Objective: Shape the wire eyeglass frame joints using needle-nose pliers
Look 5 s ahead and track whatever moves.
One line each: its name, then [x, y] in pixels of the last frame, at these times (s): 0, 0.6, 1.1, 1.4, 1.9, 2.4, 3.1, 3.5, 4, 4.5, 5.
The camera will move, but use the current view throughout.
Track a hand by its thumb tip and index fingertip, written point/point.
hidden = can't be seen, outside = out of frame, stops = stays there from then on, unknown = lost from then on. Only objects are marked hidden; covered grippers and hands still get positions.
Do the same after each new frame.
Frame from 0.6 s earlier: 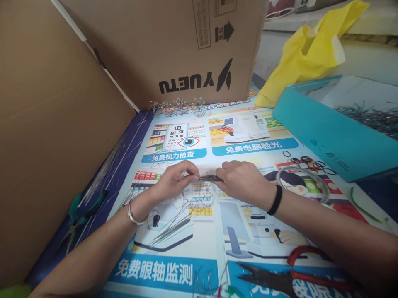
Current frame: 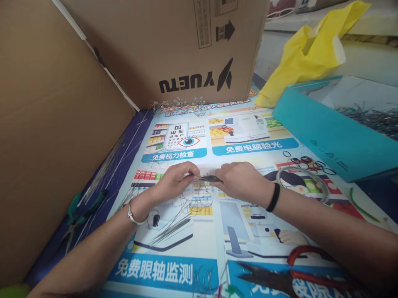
yellow-handled needle-nose pliers: [217, 179] [217, 178] [217, 179] [217, 179] [217, 180] [217, 180] [217, 180] [217, 180] [219, 179] [223, 172] [222, 172]
right hand: [213, 183]/[222, 179] [213, 182]/[222, 179] [213, 182]/[221, 178] [213, 182]/[221, 178] [212, 183]/[219, 180] [211, 183]/[219, 181] [211, 183]/[220, 181] [211, 184]/[219, 181] [213, 183]/[221, 179] [219, 176]/[228, 173] [217, 175]/[227, 173]

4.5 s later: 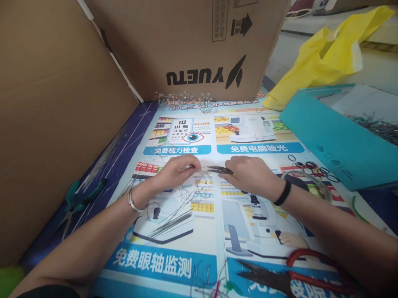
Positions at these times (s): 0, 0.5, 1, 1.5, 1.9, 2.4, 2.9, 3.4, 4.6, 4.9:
yellow-handled needle-nose pliers: [226, 171] [225, 170] [227, 172] [227, 171] [225, 175] [224, 175] [226, 193] [228, 191] [235, 175] hidden
thin bent wire frame: [199, 185] [199, 184] [199, 185] [199, 185] [197, 187] [198, 188] [195, 186] [194, 187] [199, 190] [200, 193]
left hand: [196, 168]/[200, 170] [196, 168]/[200, 171] [197, 167]/[199, 168] [195, 168]/[197, 166] [198, 168]/[198, 170] [199, 169]/[200, 174] [192, 168]/[194, 171] [190, 166]/[192, 171] [191, 170]/[192, 174] [192, 172]/[193, 175]
right hand: [222, 174]/[231, 172] [220, 173]/[230, 172] [221, 175]/[233, 176] [221, 174]/[232, 177] [219, 176]/[230, 179] [219, 177]/[230, 178] [221, 197]/[237, 200] [224, 194]/[238, 196] [228, 175]/[237, 174] [208, 188]/[216, 181]

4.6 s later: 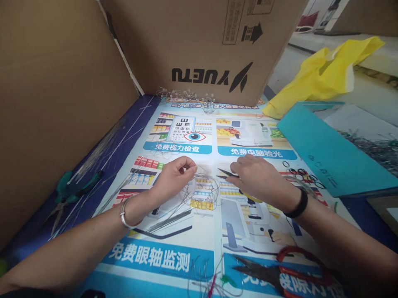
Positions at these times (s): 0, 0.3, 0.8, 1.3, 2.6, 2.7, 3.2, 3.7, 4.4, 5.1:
yellow-handled needle-nose pliers: [236, 176] hidden hidden hidden [247, 174] stops
thin bent wire frame: [201, 189] [202, 192] [204, 194] [203, 193] [205, 193] [206, 193] [204, 192] [203, 190] [208, 194] [209, 195]
left hand: [195, 169]/[194, 172] [195, 170]/[196, 174] [196, 173]/[196, 176] [197, 173]/[198, 175] [197, 170]/[199, 174] [198, 171]/[199, 174] [197, 171]/[199, 173] [197, 171]/[199, 174] [200, 178]/[203, 181] [197, 172]/[200, 172]
right hand: [229, 176]/[237, 175] [210, 187]/[217, 181] [211, 187]/[213, 178] [214, 185]/[211, 177] [218, 180]/[214, 180] [217, 180]/[214, 179] [210, 186]/[209, 177] [211, 184]/[210, 178] [218, 182]/[215, 184] [217, 182]/[213, 180]

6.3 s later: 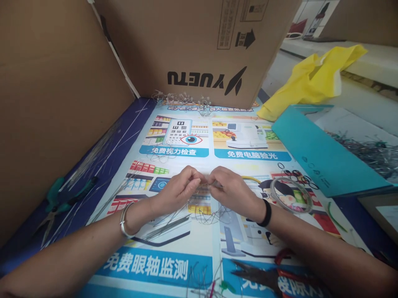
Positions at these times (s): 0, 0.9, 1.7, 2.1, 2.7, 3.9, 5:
thin bent wire frame: [207, 201] [206, 203] [207, 206] [207, 206] [207, 205] [207, 208] [205, 210]
left hand: [199, 180]/[201, 181] [198, 181]/[197, 186] [199, 182]/[198, 187] [199, 184]/[199, 188] [199, 183]/[198, 187] [203, 188]/[200, 194] [197, 187]/[198, 193]
right hand: [215, 184]/[212, 187] [215, 187]/[211, 188] [210, 186]/[210, 193] [210, 186]/[212, 194] [214, 187]/[211, 189] [212, 188]/[211, 193] [211, 189]/[212, 197]

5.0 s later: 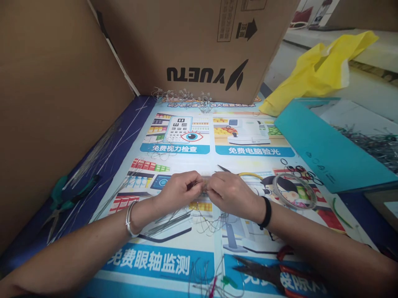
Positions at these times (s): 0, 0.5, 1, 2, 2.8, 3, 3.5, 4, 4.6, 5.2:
yellow-handled needle-nose pliers: [238, 175] [238, 175] [238, 175] [238, 175] [240, 177] [243, 171] [226, 185] [224, 184] [223, 186] [221, 186]
thin bent wire frame: [206, 207] [206, 207] [206, 207] [207, 202] [203, 195] [204, 194] [199, 199] stops
left hand: [198, 184]/[199, 190] [198, 184]/[198, 190] [197, 184]/[196, 190] [202, 183]/[198, 188] [197, 177]/[193, 183] [197, 175]/[195, 181] stops
right hand: [212, 186]/[213, 194] [210, 185]/[212, 194] [207, 187]/[210, 192] [211, 190]/[210, 185] [246, 183]/[243, 180] [247, 180]/[241, 173] [230, 189]/[225, 184] [228, 187]/[223, 183] [229, 189]/[226, 187] [232, 189]/[229, 192]

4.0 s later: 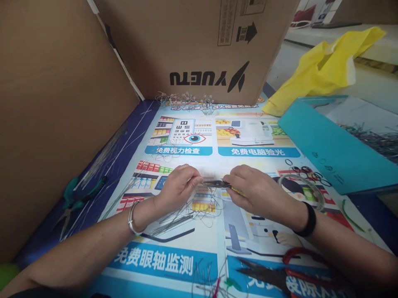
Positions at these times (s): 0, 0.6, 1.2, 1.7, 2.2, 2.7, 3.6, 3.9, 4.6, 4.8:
right hand: [231, 188]/[225, 184] [232, 190]/[229, 188] [235, 190]/[232, 193] [230, 190]/[228, 189] [229, 189]/[228, 188] [229, 188]/[227, 186] [226, 189]/[224, 185] stops

